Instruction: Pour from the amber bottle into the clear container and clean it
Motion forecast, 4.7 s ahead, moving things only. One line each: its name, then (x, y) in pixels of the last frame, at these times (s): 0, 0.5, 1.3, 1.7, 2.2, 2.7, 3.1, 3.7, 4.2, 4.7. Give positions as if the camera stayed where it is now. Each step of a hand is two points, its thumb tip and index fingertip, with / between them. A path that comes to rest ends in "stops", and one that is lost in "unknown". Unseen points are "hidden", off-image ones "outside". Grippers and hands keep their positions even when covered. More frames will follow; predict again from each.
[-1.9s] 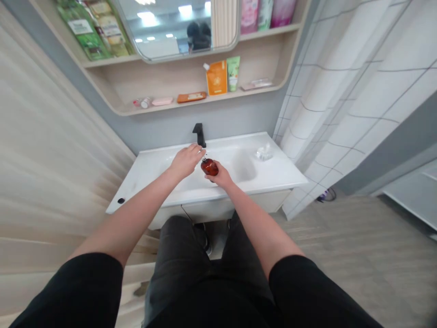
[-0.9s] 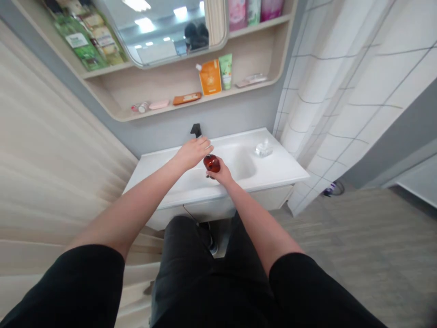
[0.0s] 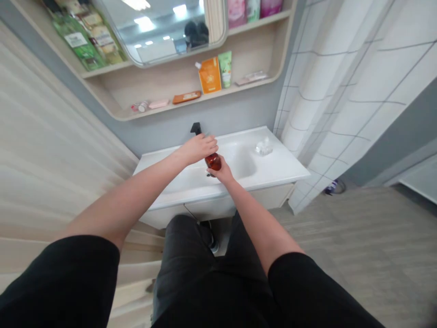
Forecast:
amber bottle: (213, 161) (212, 162) (213, 165) (216, 164) (274, 153) (277, 156) stops
small clear plastic container: hidden hidden (188, 163) (183, 174) (183, 176) (183, 176) (191, 177) (200, 178) (198, 176) (201, 178)
left hand: (209, 151)/(216, 152) (208, 151)/(215, 152) (192, 168)/(185, 159) (188, 180)/(180, 176) (188, 180)/(180, 175) (188, 180)/(181, 175) (196, 183)/(186, 170) (166, 184)/(165, 180) (149, 185)/(146, 185) (180, 169)/(181, 167)
right hand: (206, 170)/(214, 156) (206, 170)/(213, 156) (206, 173)/(212, 159) (207, 171)/(214, 160) (261, 161)/(275, 149) unknown

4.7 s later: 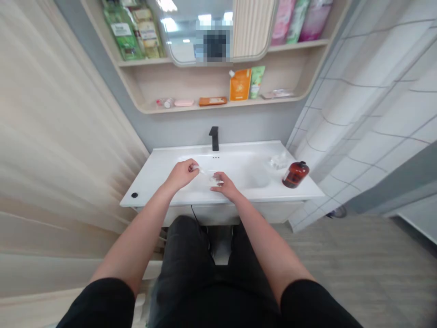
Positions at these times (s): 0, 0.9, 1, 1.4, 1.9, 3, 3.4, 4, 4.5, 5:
small clear plastic container: (215, 181) (217, 181) (216, 182) (215, 181) (214, 182) (215, 182) (215, 181) (211, 182) (155, 168) (157, 170)
white pump cap with tube: (198, 169) (210, 175) (210, 174) (210, 176) (210, 176) (210, 176) (211, 175) (210, 177) (152, 165) (154, 165)
left hand: (198, 170)/(199, 168) (215, 176)/(213, 171) (214, 178)/(212, 169) (212, 180)/(214, 172) (208, 179)/(216, 171) (209, 179)/(213, 165) (213, 179)/(212, 167) (212, 187)/(208, 177) (162, 169)/(153, 164) (194, 183)/(192, 176)

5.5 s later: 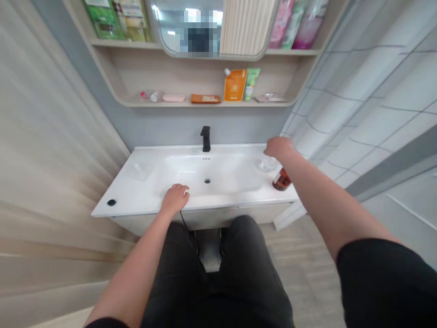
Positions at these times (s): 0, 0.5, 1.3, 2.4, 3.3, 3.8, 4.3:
square clear plastic container: (266, 165) (265, 163) (204, 210) (213, 223) stops
white pump cap with tube: hidden hidden (207, 202) (214, 223) (219, 222) (220, 224) (216, 227)
left hand: (186, 192)/(190, 190) (186, 193)/(187, 191) (215, 219)/(204, 200) (222, 227)/(212, 212) (225, 226)/(225, 212) (221, 225)/(218, 214) (222, 229)/(224, 217)
right hand: (263, 147)/(270, 150) (263, 153)/(270, 155) (205, 209)/(205, 204) (205, 240)/(212, 211) (209, 238)/(215, 209) (210, 240)/(216, 210) (206, 242)/(212, 210)

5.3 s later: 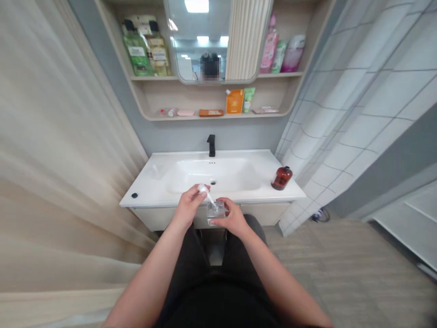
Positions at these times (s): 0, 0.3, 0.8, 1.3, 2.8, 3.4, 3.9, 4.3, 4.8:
amber bottle: (282, 178) (282, 178) (282, 178) (282, 178) (282, 178) (280, 175) (231, 172) (219, 175) (217, 176)
square clear plastic container: (216, 212) (216, 212) (218, 212) (220, 205) (203, 200) (188, 186) (193, 172) (196, 168) (200, 169)
white pump cap with tube: (205, 191) (205, 192) (177, 193) (152, 189) stops
left hand: (207, 191)/(209, 189) (208, 193)/(209, 191) (179, 196)/(177, 193) (153, 193)/(151, 192) (210, 209)/(200, 194) (194, 192)/(185, 182) (195, 175)/(190, 167) (198, 170)/(195, 165) (202, 172)/(200, 167)
right hand: (209, 222)/(216, 202) (209, 221)/(216, 202) (212, 220)/(218, 202) (214, 212)/(220, 197) (264, 185)/(275, 179) (268, 178)/(281, 175) (224, 179)/(230, 171) (213, 182)/(219, 173) (212, 185)/(217, 175)

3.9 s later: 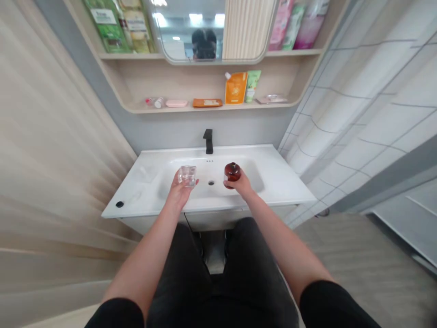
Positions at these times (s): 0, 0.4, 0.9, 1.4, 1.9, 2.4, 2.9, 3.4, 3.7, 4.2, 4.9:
amber bottle: (232, 174) (218, 177) (215, 178) stops
square clear plastic container: (187, 176) (191, 170) (196, 171) (198, 172) stops
left hand: (190, 180)/(184, 170) (193, 173)/(190, 166) (198, 174)/(196, 168) (201, 177)/(198, 170) (204, 178)/(199, 169) (205, 179)/(199, 169) (204, 180)/(196, 167) stops
right hand: (224, 182)/(230, 172) (212, 184)/(218, 174) (211, 189)/(216, 176) (211, 189)/(216, 177) stops

